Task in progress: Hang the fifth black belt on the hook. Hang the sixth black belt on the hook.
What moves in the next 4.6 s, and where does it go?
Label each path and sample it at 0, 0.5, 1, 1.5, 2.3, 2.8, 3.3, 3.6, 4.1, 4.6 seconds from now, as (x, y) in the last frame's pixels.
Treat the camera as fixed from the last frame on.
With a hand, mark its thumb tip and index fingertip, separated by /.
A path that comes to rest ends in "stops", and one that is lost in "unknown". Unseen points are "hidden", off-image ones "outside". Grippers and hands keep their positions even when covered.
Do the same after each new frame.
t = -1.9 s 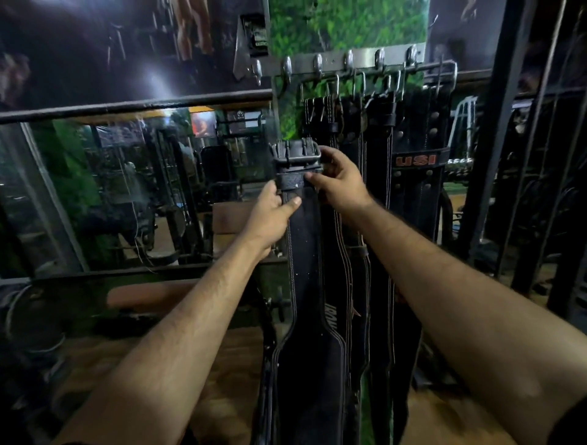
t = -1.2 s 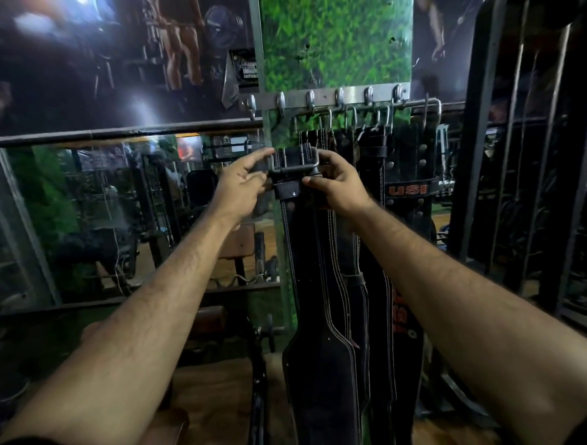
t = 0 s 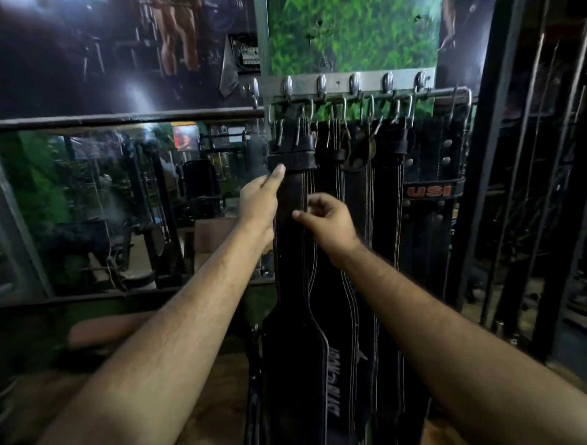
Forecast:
black leather weightlifting belt: (295, 372) (303, 364) (306, 373) (306, 356) (309, 382) outside stops
left hand: (284, 167)/(290, 179) (301, 272)/(289, 288) (297, 335)/(293, 325) (308, 429)/(299, 409) outside outside outside outside outside outside
right hand: (295, 216)/(302, 211) (294, 290)/(313, 304) (311, 372)/(316, 358) (312, 420)/(317, 407) outside outside outside outside outside outside

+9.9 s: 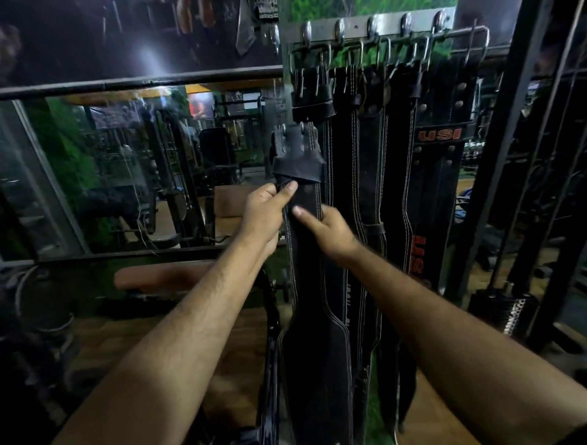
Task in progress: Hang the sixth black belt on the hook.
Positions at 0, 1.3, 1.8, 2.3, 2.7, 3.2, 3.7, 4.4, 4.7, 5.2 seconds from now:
black leather weightlifting belt: (316, 376) (325, 370) (334, 411) (361, 407) (361, 389) (325, 359) (280, 314) (293, 281) (296, 285) (291, 296)
left hand: (295, 187)/(298, 192) (292, 197)/(296, 199) (312, 218)/(315, 218) (324, 224)/(326, 210) (315, 158)/(308, 181) (280, 142)/(297, 149) (265, 71)/(279, 90) (262, 66)/(272, 82) (272, 95)/(277, 98) (294, 209)/(288, 215)
right hand: (295, 212)/(289, 213) (315, 343)/(326, 328) (343, 222)/(333, 224) (343, 187)/(345, 197) (331, 180)/(334, 185) (301, 161)/(321, 147) (287, 90)/(291, 88) (279, 74)/(291, 85) (280, 130)/(285, 144) (285, 234)/(299, 245)

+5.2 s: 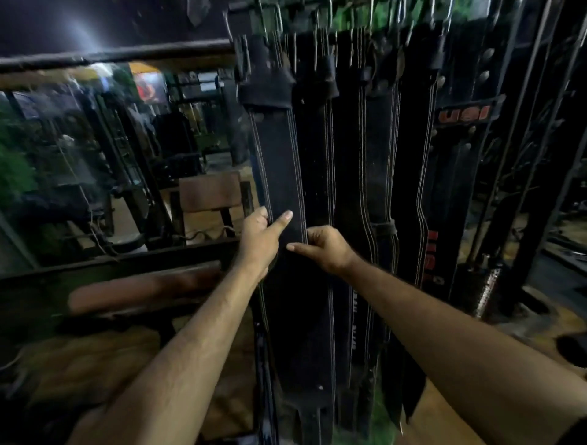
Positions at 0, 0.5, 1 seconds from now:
left hand: (291, 215)/(285, 221) (287, 287)/(281, 277) (299, 365)/(291, 345)
right hand: (283, 246)/(299, 254) (301, 291)/(303, 283) (307, 352)/(308, 340)

